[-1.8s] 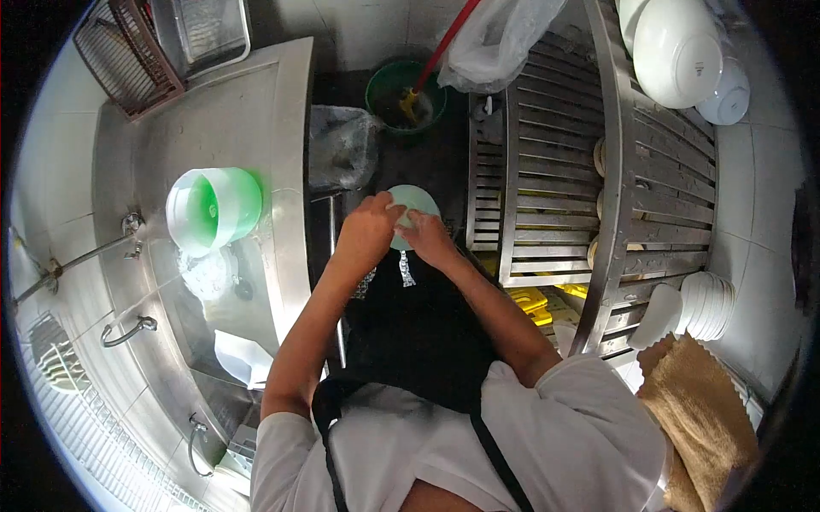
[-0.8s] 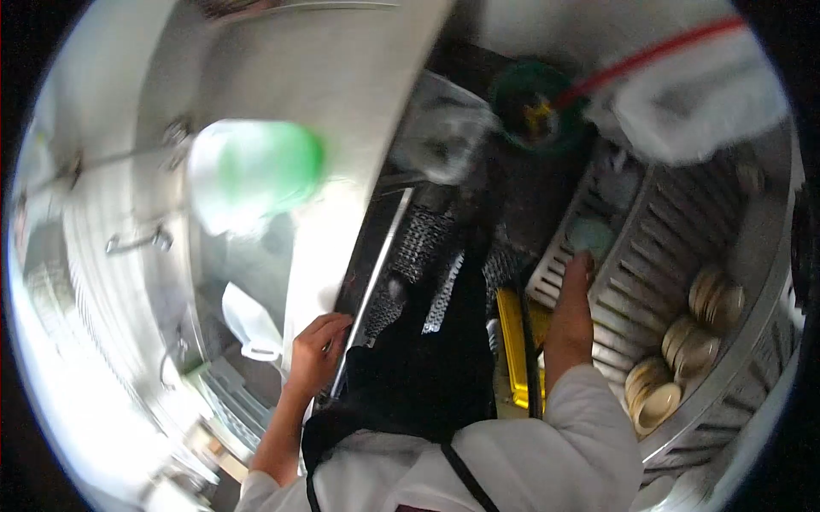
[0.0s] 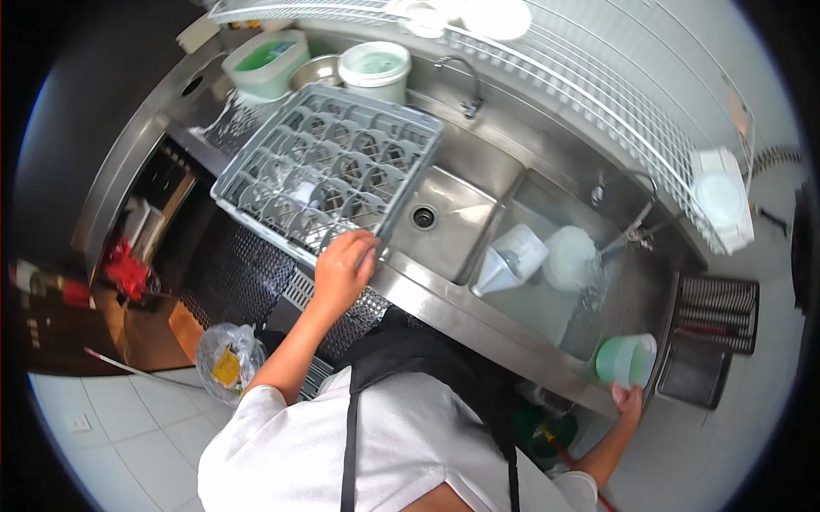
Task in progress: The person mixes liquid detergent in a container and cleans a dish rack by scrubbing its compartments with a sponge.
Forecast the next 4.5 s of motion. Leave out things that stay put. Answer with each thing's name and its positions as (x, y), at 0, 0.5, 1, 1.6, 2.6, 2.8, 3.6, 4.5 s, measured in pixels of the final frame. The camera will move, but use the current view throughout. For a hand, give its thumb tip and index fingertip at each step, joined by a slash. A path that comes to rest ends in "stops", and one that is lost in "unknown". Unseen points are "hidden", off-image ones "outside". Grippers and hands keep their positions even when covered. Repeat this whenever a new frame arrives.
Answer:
round translucent tub of green soap: (625, 360) (622, 361) (611, 329) (413, 152) (247, 119) (247, 126) (240, 126) (240, 126)
gray compartment dish rack: (329, 173) (330, 176) (332, 180) (321, 183) (308, 172) stops
pale blue sponge: (305, 193) (305, 193) (305, 193) (305, 193) (305, 193) (305, 193) (305, 193) (270, 133)
left hand: (371, 252)/(374, 243) (307, 221)/(299, 211) (367, 210)/(359, 197) (220, 226)/(217, 219) (171, 220)/(172, 216) (164, 216)/(166, 213) (190, 191)/(194, 188) (231, 170)/(235, 159)
right hand: (635, 379)/(626, 376) (627, 384)/(622, 378) (620, 361)/(614, 356) (450, 177)/(445, 176) (256, 109)/(255, 114) (256, 119)/(257, 122) (229, 99)/(232, 98) (264, 135)/(270, 127)

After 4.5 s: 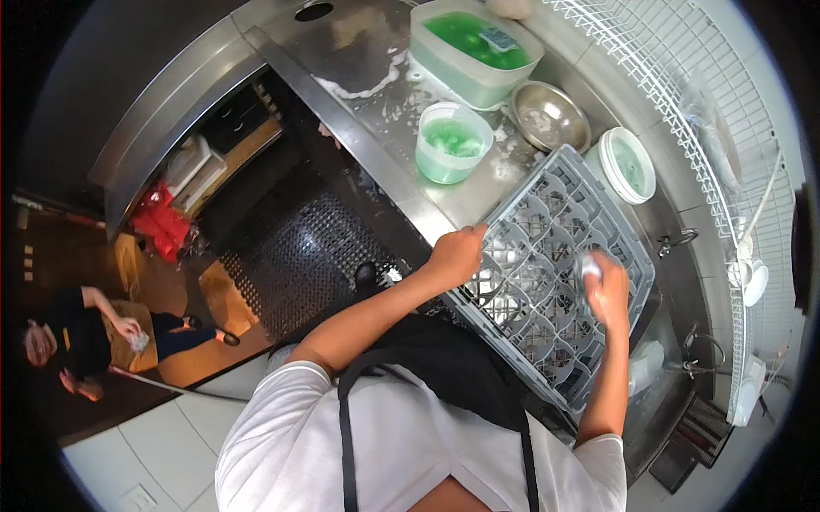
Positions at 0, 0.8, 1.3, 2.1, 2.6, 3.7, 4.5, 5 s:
gray compartment dish rack: (551, 275) (539, 253) (542, 263) (553, 269) (553, 274) (561, 273) (556, 280) (556, 282)
pale blue sponge: (588, 268) (460, 148) (447, 134) (458, 138) (526, 270) hidden (505, 292) (502, 288)
left hand: (476, 250)/(481, 230) (466, 237)/(471, 217) (469, 236)/(475, 213) (473, 235)/(479, 211) (503, 216)/(499, 200) (501, 215)/(506, 199) (503, 217)/(513, 203) (507, 216)/(513, 209)
right hand: (590, 275)/(588, 257) (455, 152)/(454, 145) (438, 141)/(436, 119) (446, 134)/(463, 136) (532, 281)/(533, 267) (512, 274)/(519, 269) (507, 275)/(510, 276) (504, 276)/(505, 274)

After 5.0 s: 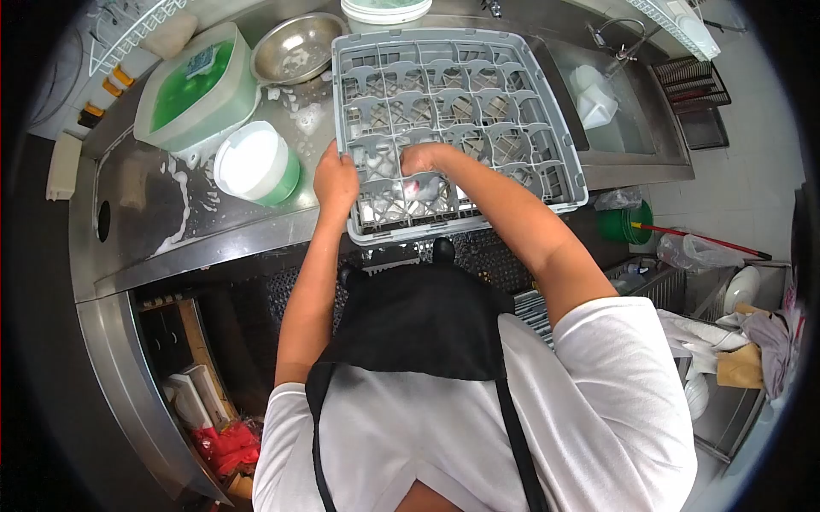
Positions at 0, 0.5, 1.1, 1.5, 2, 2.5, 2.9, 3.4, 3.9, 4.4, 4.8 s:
gray compartment dish rack: (448, 132) (445, 129) (439, 127) (440, 125) (444, 129) (450, 133) (449, 131) (430, 126) (414, 123) (420, 121) (431, 124)
pale blue sponge: (420, 188) (423, 190) (425, 185) (425, 187) (425, 189) (461, 138) (451, 159) (440, 168) (454, 158) (446, 156) (447, 158)
right hand: (408, 182)/(409, 178) (405, 190)/(408, 185) (415, 177)/(421, 165) (412, 166)/(413, 161) (415, 174)/(411, 168) (473, 139)/(472, 126) (459, 158)/(461, 155) (448, 180)/(436, 176) (454, 157)/(458, 153) (453, 171)/(436, 147) (453, 169)/(459, 162)

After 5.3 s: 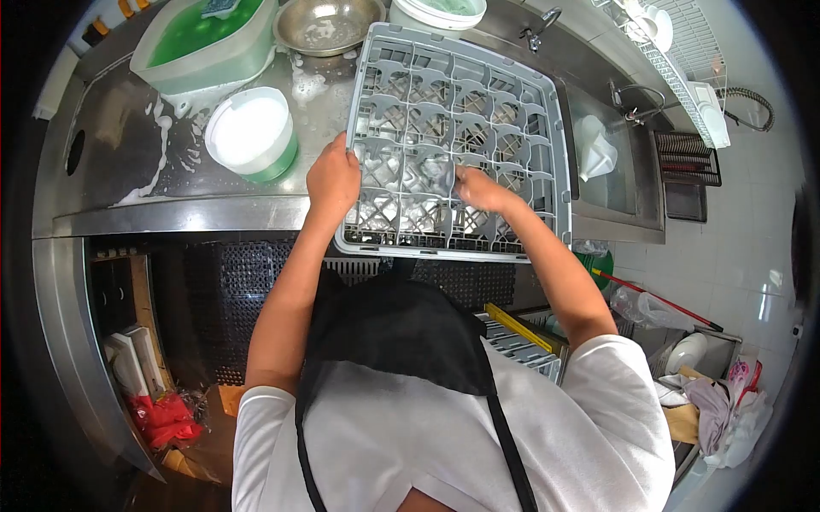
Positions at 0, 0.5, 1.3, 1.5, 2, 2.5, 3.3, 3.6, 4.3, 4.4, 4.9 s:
gray compartment dish rack: (452, 145) (456, 146) (469, 161) (465, 158) (447, 150) (446, 144) (410, 130) (420, 127) (436, 134) (440, 135) (457, 146)
pale blue sponge: (451, 182) (445, 180) (439, 209) (463, 215) (469, 221) (431, 173) (432, 190) (431, 182) (431, 162) (424, 156) hidden
left hand: (348, 153)/(343, 135) (350, 153)/(344, 136) (352, 152)/(351, 139) (351, 149)/(350, 136) (350, 150)/(346, 135) (353, 152)/(348, 137) (354, 155)/(347, 139) (362, 156)/(352, 134) (362, 150)/(355, 130) (362, 149)/(354, 130) (342, 192)/(336, 175)
right hand: (456, 186)/(446, 173) (453, 196)/(457, 191) (443, 195)/(444, 188) (460, 184)/(461, 182) (453, 202)/(458, 191) (439, 163)/(450, 146) (421, 193)/(431, 194) (431, 181)/(433, 174) (435, 161)/(434, 154) (429, 161)/(430, 151) (363, 223)/(363, 221)

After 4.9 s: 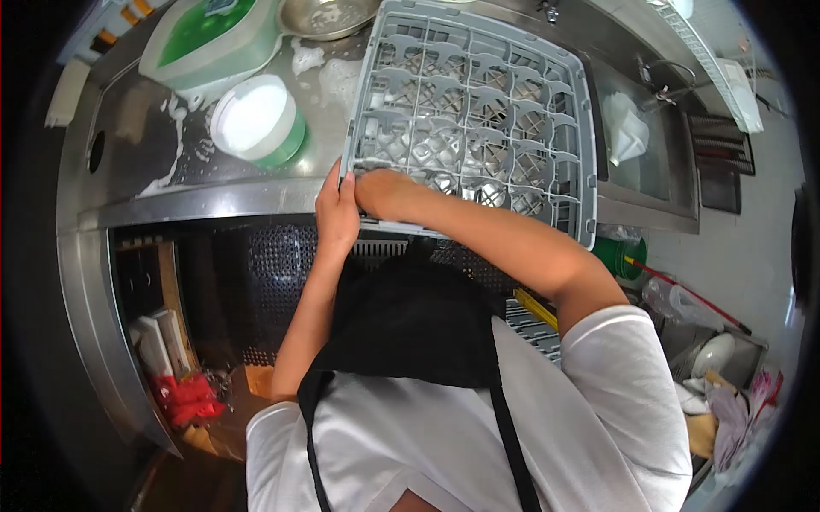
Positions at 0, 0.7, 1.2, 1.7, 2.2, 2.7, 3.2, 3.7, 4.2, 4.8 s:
gray compartment dish rack: (471, 122) (469, 132) (470, 127) (474, 135) (443, 115) (429, 112) (450, 122) (445, 115) (444, 117) (446, 108)
pale blue sponge: hidden hidden hidden (362, 198) (361, 192) (359, 190) (357, 189) hidden hidden (225, 112)
left hand: (349, 174)/(344, 156) (341, 166)/(343, 152) (336, 160)/(333, 150) (341, 166)/(337, 154) (343, 167)/(341, 147) (343, 175)/(336, 149) (344, 171)/(341, 148) (337, 169)/(338, 151) stops
right hand: (374, 205)/(375, 203) (369, 203)/(373, 198) (359, 196)/(360, 192) (384, 211)/(386, 202) (370, 199)/(370, 193) (371, 199)/(376, 200) (361, 197)/(361, 195) (373, 202)/(378, 199) (355, 190)/(365, 191) (243, 122)/(239, 109)

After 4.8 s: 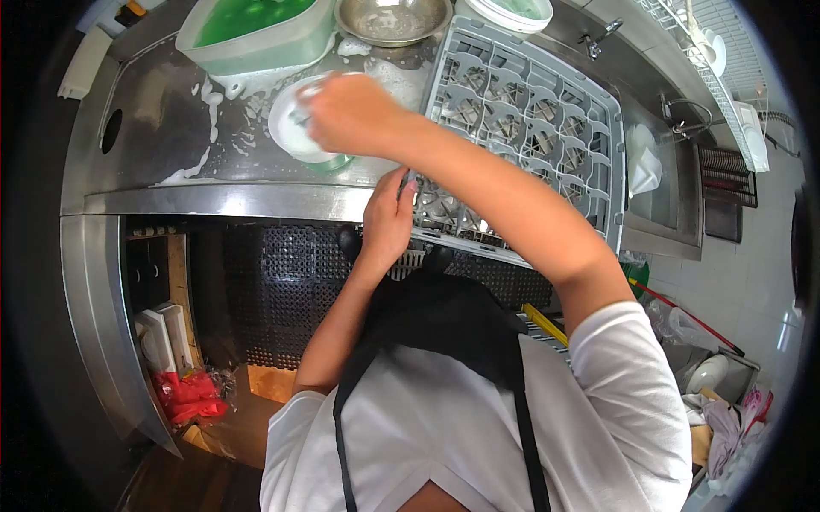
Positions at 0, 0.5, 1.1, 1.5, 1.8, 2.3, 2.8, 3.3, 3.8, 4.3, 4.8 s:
gray compartment dish rack: (523, 143) (504, 140) (511, 155) (510, 146) (510, 147) (522, 149) (527, 153) (510, 147) (508, 145) (512, 150) (516, 148)
pale blue sponge: (305, 109) (298, 117) (402, 193) (405, 187) (407, 182) (421, 195) (420, 193) (410, 199) (406, 198) (407, 199) (425, 186)
left hand: (410, 184)/(406, 171) (392, 173)/(392, 160) stops
right hand: (326, 124)/(319, 109) (310, 130)/(311, 112) (419, 203)/(406, 196) (420, 220)/(415, 214) (408, 194)/(408, 187) (440, 200)/(431, 185) (436, 199)/(434, 191) (432, 211)/(435, 211) (425, 213)/(426, 211) (435, 217)/(435, 212) (408, 207)/(411, 205)

